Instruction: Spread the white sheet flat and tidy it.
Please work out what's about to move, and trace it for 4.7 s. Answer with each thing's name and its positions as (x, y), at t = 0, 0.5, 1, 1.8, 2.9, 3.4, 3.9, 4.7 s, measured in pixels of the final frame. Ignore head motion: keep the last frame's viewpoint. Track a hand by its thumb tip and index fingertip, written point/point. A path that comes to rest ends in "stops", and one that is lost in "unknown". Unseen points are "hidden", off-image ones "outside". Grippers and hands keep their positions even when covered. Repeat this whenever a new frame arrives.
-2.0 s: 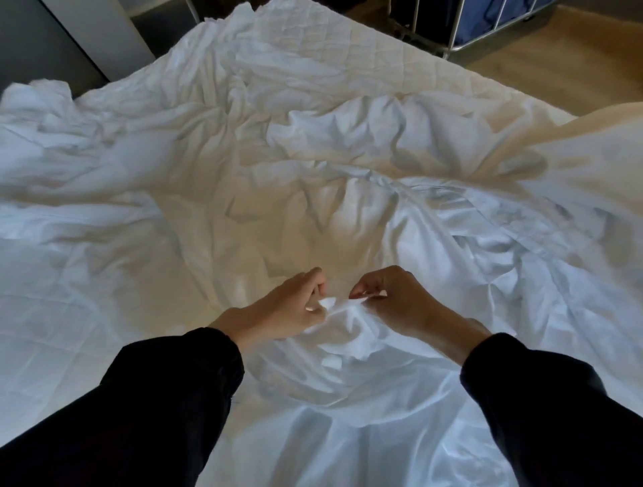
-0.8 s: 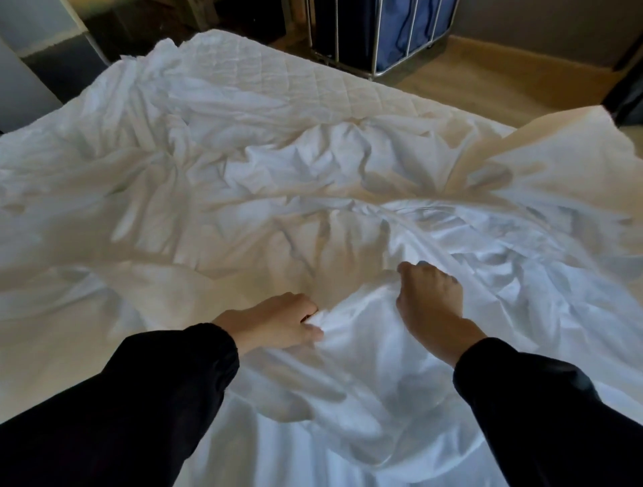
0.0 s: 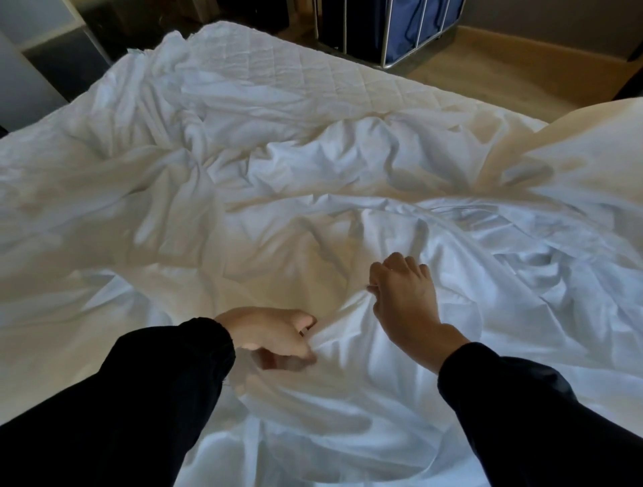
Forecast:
white bed sheet: (316, 246) (308, 245) (265, 240) (231, 259) (181, 347) (168, 404) (107, 450) (66, 461)
left hand: (311, 360)/(312, 351) (296, 328)/(283, 312) (224, 293)/(217, 290) outside/(7, 391) outside outside outside outside
right hand: (380, 298)/(380, 294) (364, 305)/(355, 295) (282, 318)/(280, 324) (217, 418)/(257, 391) outside outside outside outside

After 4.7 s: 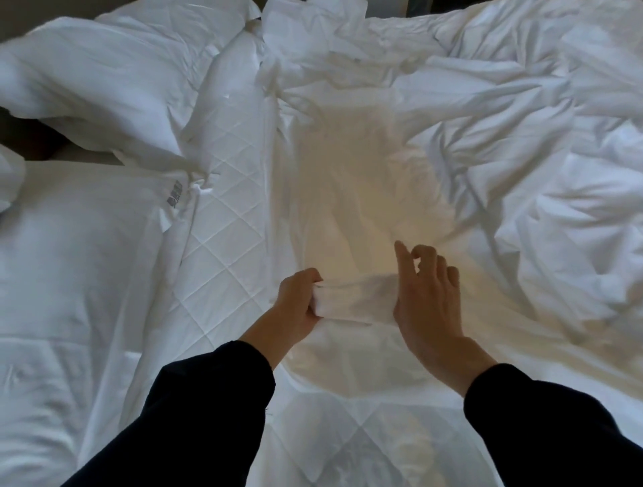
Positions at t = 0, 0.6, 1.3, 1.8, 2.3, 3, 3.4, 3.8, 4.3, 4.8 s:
white bed sheet: (467, 201) (468, 202) (472, 205) (454, 207) (450, 206) (611, 162) outside outside (616, 151) (603, 169)
left hand: (322, 290)/(313, 288) (321, 269)/(301, 275) (332, 293)/(340, 285) (273, 303)/(286, 310) (290, 282)/(297, 288) (436, 169)/(432, 200) (510, 137)/(479, 167) (540, 164)/(545, 155) (574, 133)/(570, 130) (605, 136)/(596, 134)
right hand: (412, 301)/(403, 253) (391, 284)/(384, 278) (421, 252)/(414, 257) (298, 345)/(304, 323) (314, 337)/(315, 325) (502, 203)/(494, 212) (533, 160)/(508, 193) (543, 157)/(556, 141) (524, 188)/(599, 178) outside

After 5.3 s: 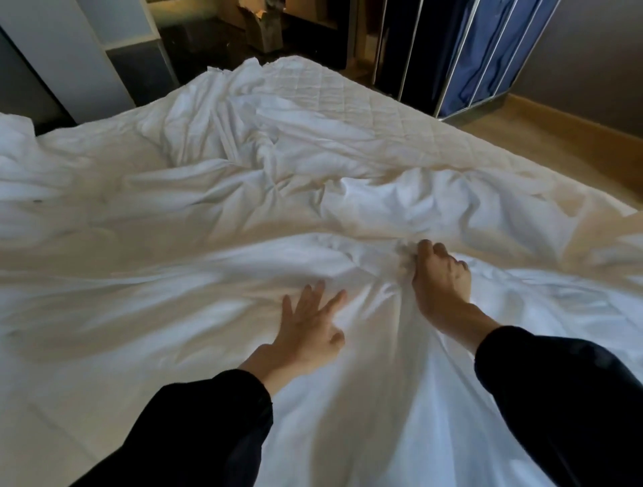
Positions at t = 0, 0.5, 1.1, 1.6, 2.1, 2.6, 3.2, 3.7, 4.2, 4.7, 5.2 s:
white bed sheet: (332, 261) (387, 280) (490, 356) (544, 367) (630, 374) (605, 368) (611, 441) outside outside outside outside
left hand: (340, 328)/(343, 285) (376, 347)/(369, 306) outside/(451, 454) outside/(626, 451) outside outside outside outside unknown
right hand: (431, 265)/(427, 253) (428, 363)/(425, 326) outside/(609, 458) outside outside outside outside outside outside outside outside

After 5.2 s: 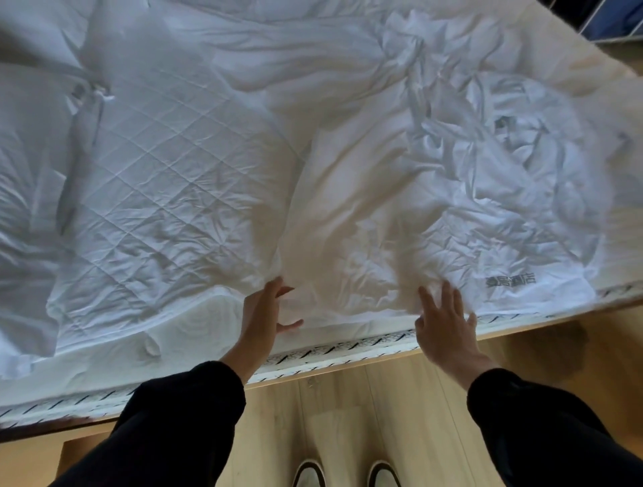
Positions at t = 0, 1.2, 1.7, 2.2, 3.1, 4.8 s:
white bed sheet: (412, 136) (436, 103) (414, 84) (388, 129) (262, 275) (259, 72)
left hand: (286, 287)/(296, 288) (312, 189)/(308, 184) unknown
right hand: (420, 315)/(422, 281) (502, 291)/(477, 265) (478, 275)/(485, 265) (512, 441)/(523, 418) outside (223, 143)/(243, 156)

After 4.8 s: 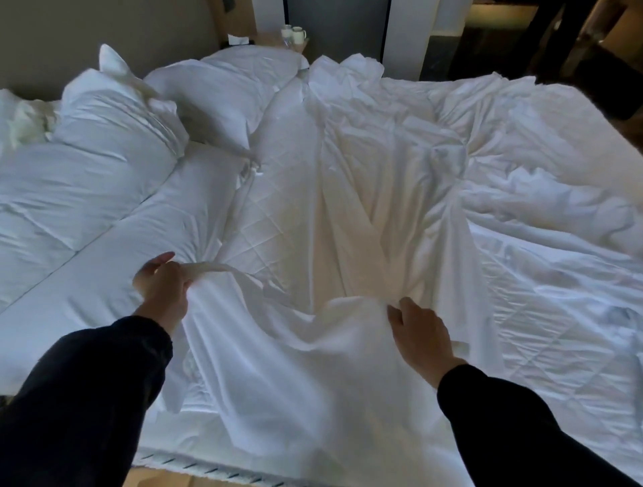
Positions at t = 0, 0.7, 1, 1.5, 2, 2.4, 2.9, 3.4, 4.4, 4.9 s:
white bed sheet: (417, 226) (417, 195) (417, 195) (444, 193) (452, 191) (453, 184) (473, 188) (453, 183) (421, 177) (390, 180)
left hand: (182, 273)/(180, 254) (312, 280)/(304, 262) (348, 251)/(336, 239) (406, 214)/(393, 212) (451, 212)/(443, 208) (447, 188)/(431, 193) (472, 188)/(471, 189) (379, 195)/(367, 176) (329, 176)/(328, 180) (301, 208)/(296, 211)
right hand: (392, 302)/(402, 313) (360, 273)/(367, 266) (372, 253)/(385, 254) (423, 240)/(433, 247) (459, 238)/(459, 235) (452, 211)/(455, 218) (483, 226)/(483, 232) (443, 228)/(455, 216) (329, 208)/(336, 206) (291, 228)/(274, 214)

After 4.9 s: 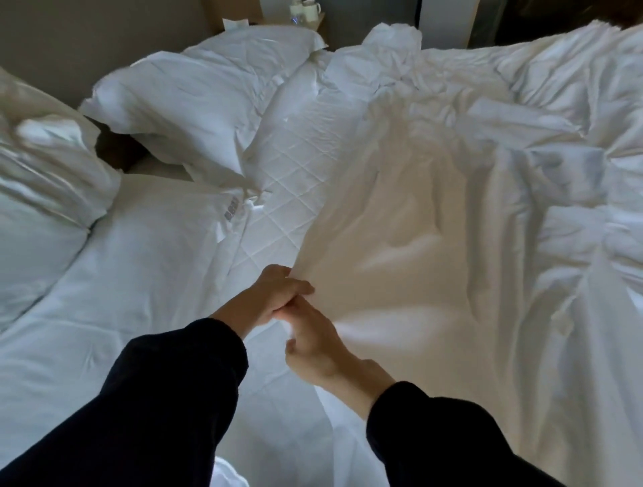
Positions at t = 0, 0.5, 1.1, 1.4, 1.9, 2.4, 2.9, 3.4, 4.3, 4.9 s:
white bed sheet: (482, 231) (468, 263) (468, 332) (491, 355) outside outside outside outside outside outside
left hand: (317, 287)/(308, 286) (292, 363)/(304, 359) (286, 446)/(282, 425) outside/(295, 471) outside outside outside outside outside outside
right hand: (296, 341)/(266, 311) (305, 415)/(306, 384) outside outside outside outside outside outside outside outside

